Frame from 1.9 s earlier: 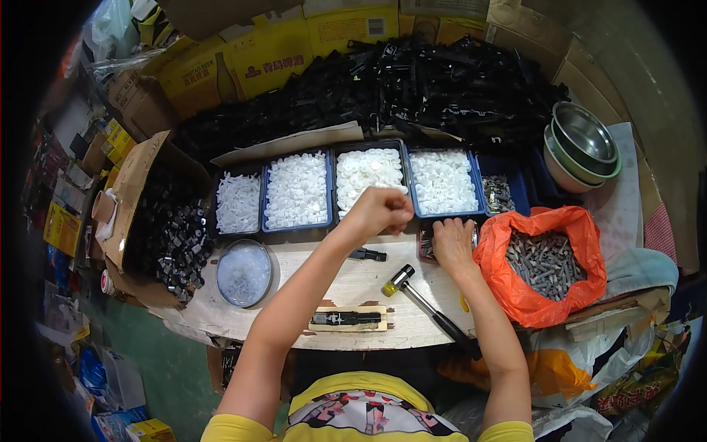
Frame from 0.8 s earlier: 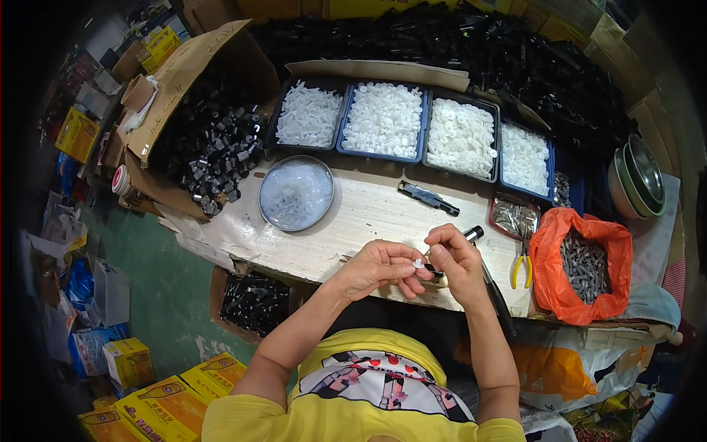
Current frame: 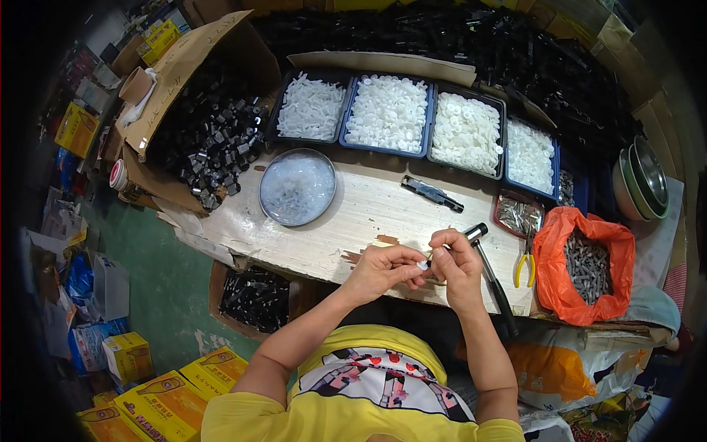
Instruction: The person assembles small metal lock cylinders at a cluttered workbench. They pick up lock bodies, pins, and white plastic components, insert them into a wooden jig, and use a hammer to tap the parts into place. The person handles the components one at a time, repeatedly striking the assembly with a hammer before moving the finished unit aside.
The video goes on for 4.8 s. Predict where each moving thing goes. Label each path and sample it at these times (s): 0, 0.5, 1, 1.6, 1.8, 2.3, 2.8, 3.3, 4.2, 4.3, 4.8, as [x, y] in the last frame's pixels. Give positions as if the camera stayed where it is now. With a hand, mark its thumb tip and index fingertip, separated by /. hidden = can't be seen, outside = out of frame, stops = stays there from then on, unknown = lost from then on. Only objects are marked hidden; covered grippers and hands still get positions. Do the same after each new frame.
small white plastic lever: hidden hidden hidden hidden hidden hidden hidden hidden [281, 143] [272, 182] [280, 202]
left hand: [416, 270]/[423, 260] [418, 270]/[426, 260] [411, 263]/[417, 256] [403, 269]/[403, 261] [404, 269]/[405, 263] [410, 271]/[412, 264] [410, 273]/[413, 264] [338, 138]/[341, 128] [288, 149]/[284, 145] [277, 184]/[273, 180] [275, 204]/[272, 198]
right hand: [436, 249]/[431, 246] [435, 252]/[430, 250] [429, 264]/[429, 257] [419, 268]/[420, 264] [420, 270]/[420, 266] [500, 253]/[501, 249] [568, 271]/[573, 266] [565, 263]/[569, 264] [583, 259]/[585, 255] [581, 258]/[584, 253] [561, 251]/[563, 244]

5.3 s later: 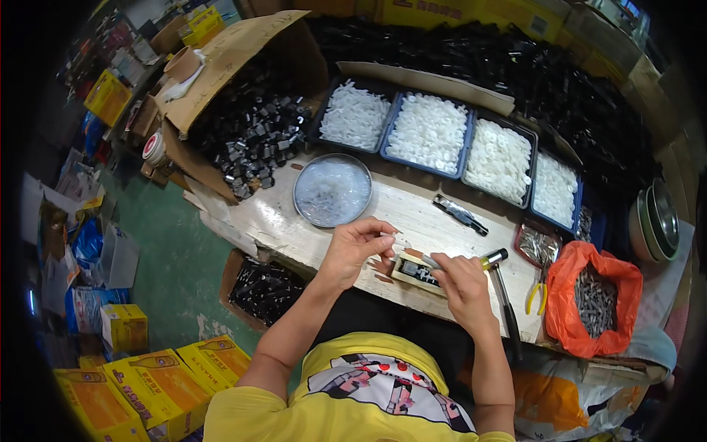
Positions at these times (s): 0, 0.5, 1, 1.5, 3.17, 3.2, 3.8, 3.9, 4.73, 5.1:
black lock cover plate: [461, 214] [461, 214] [461, 214] [461, 214] [461, 214] [461, 214] [461, 214] [461, 214] [424, 271] [424, 272]
small white plastic lever: [393, 239] [419, 267] hidden hidden hidden hidden hidden hidden hidden hidden
grey metal bar: [431, 262] [434, 271] [463, 288] [457, 286] [454, 286] [454, 286] [452, 285] [452, 285] hidden hidden
left hand: [388, 239]/[391, 232] [419, 271]/[421, 262] [428, 283]/[433, 267] [429, 285]/[435, 268] [429, 284]/[430, 282] [428, 285]/[430, 282] [428, 284]/[429, 282] [428, 284]/[429, 282] [408, 282]/[410, 255] [408, 281]/[415, 260]
right hand: [436, 274]/[436, 258] [441, 280]/[434, 266] [477, 288]/[478, 293] [471, 287]/[471, 292] [466, 285]/[469, 291] [466, 286]/[469, 292] [465, 285]/[472, 285] [467, 271]/[474, 267] [431, 287]/[432, 266] [434, 284]/[436, 263]

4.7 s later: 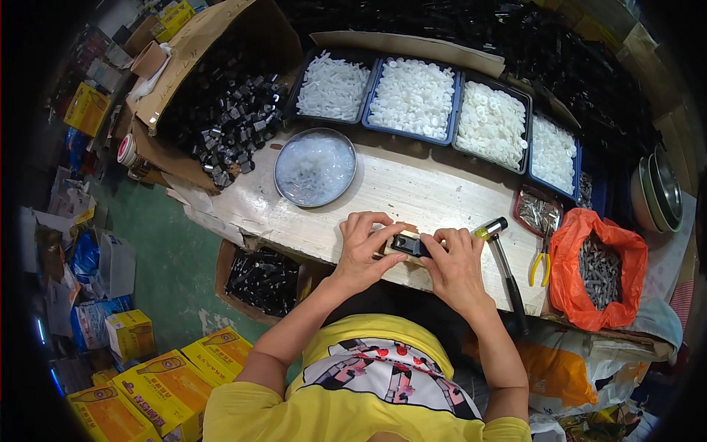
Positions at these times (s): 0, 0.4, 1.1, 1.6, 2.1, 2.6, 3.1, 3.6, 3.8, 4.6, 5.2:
yellow-faced hammer with black handle: [507, 272] [507, 272] [506, 288] [489, 292] [475, 253] [474, 261] [499, 264] stops
yellow-handled pliers: [541, 262] [541, 262] [541, 262] [541, 262] [541, 262] [541, 262] [542, 257] [500, 282] [461, 275] [450, 283] [441, 291]
black lock body: [419, 250] [419, 250] [419, 250] [419, 250] [419, 250] [419, 250] [464, 255] [421, 259] [420, 258] [439, 280] [332, 294]
black lock cover plate: [416, 246] [417, 247] [430, 253] [430, 253] [430, 253] [430, 253] [449, 250] [411, 251] [412, 249] [416, 267] [341, 288]
left hand: [401, 259]/[401, 229] [401, 257]/[407, 234] [400, 258]/[429, 254] [399, 254]/[429, 245] [400, 252]/[414, 208] [385, 262]/[385, 215] [427, 257]/[447, 223] [420, 239]/[423, 223] [419, 251]/[426, 234] [406, 258]/[416, 250] [355, 291]/[357, 290]
right hand: [426, 262]/[426, 239] [429, 258]/[430, 236] [492, 285]/[495, 267] [466, 276]/[475, 277] [450, 241]/[458, 242] [444, 236]/[452, 240] [526, 260]/[539, 252] [484, 277]/[493, 273] [451, 283]/[460, 276] [431, 290]/[444, 290] [440, 295]/[452, 284]

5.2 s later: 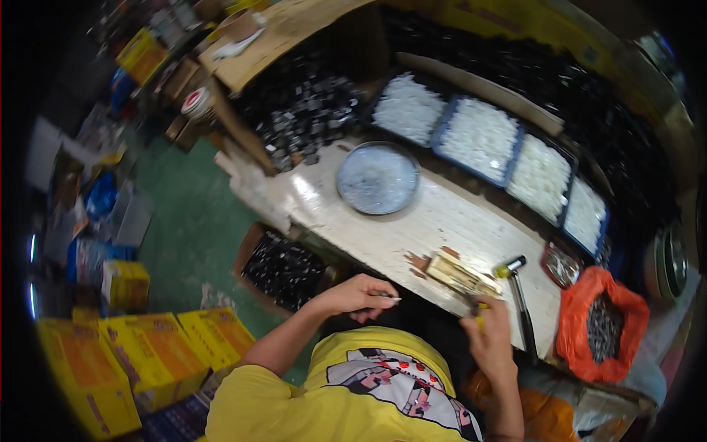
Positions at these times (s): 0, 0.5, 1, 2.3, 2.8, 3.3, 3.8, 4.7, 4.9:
yellow-handled pliers: [477, 313] [557, 305] stops
small black and silver end cap: hidden hidden [296, 161] [312, 203] [311, 198] [313, 197] [313, 199] [312, 206] [312, 206]
handful of black lock housings: hidden hidden hidden [546, 73] [551, 150] [489, 210] [492, 202] stops
long black lock housing: hidden hidden hidden hidden hidden [418, 241] [408, 226] [468, 203] [468, 203]
left hand: [387, 301]/[387, 301] [306, 281]/[302, 277] [309, 170]/[301, 160] [317, 204]/[315, 193] [315, 199]/[314, 188] [319, 199]/[316, 188] [319, 202]/[316, 191] [317, 211]/[312, 199] [317, 209]/[313, 196]
right hand: [468, 319]/[480, 311] [549, 304]/[557, 305] [558, 297]/[566, 299] [544, 89]/[551, 84] [537, 175]/[529, 140] [476, 240]/[483, 216] [436, 242]/[433, 232] [471, 60]/[484, 53] [475, 63]/[486, 50]

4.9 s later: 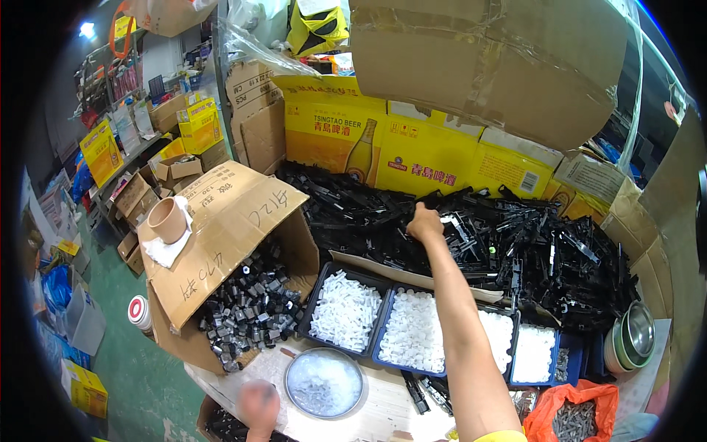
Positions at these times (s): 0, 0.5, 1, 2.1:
small black and silver end cap: [267, 393] [265, 391] [269, 385] [349, 427]
small black and silver end cap: hidden hidden [269, 398] [288, 402]
handful of black lock housings: [425, 210] [462, 280] [424, 385] [415, 386]
left hand: [273, 395]/[267, 386] [270, 392]/[266, 383] [275, 392]/[272, 387] [364, 433]/[358, 424]
right hand: [412, 226]/[422, 206] [459, 303]/[454, 254] [433, 404]/[438, 382] [421, 399]/[421, 397]

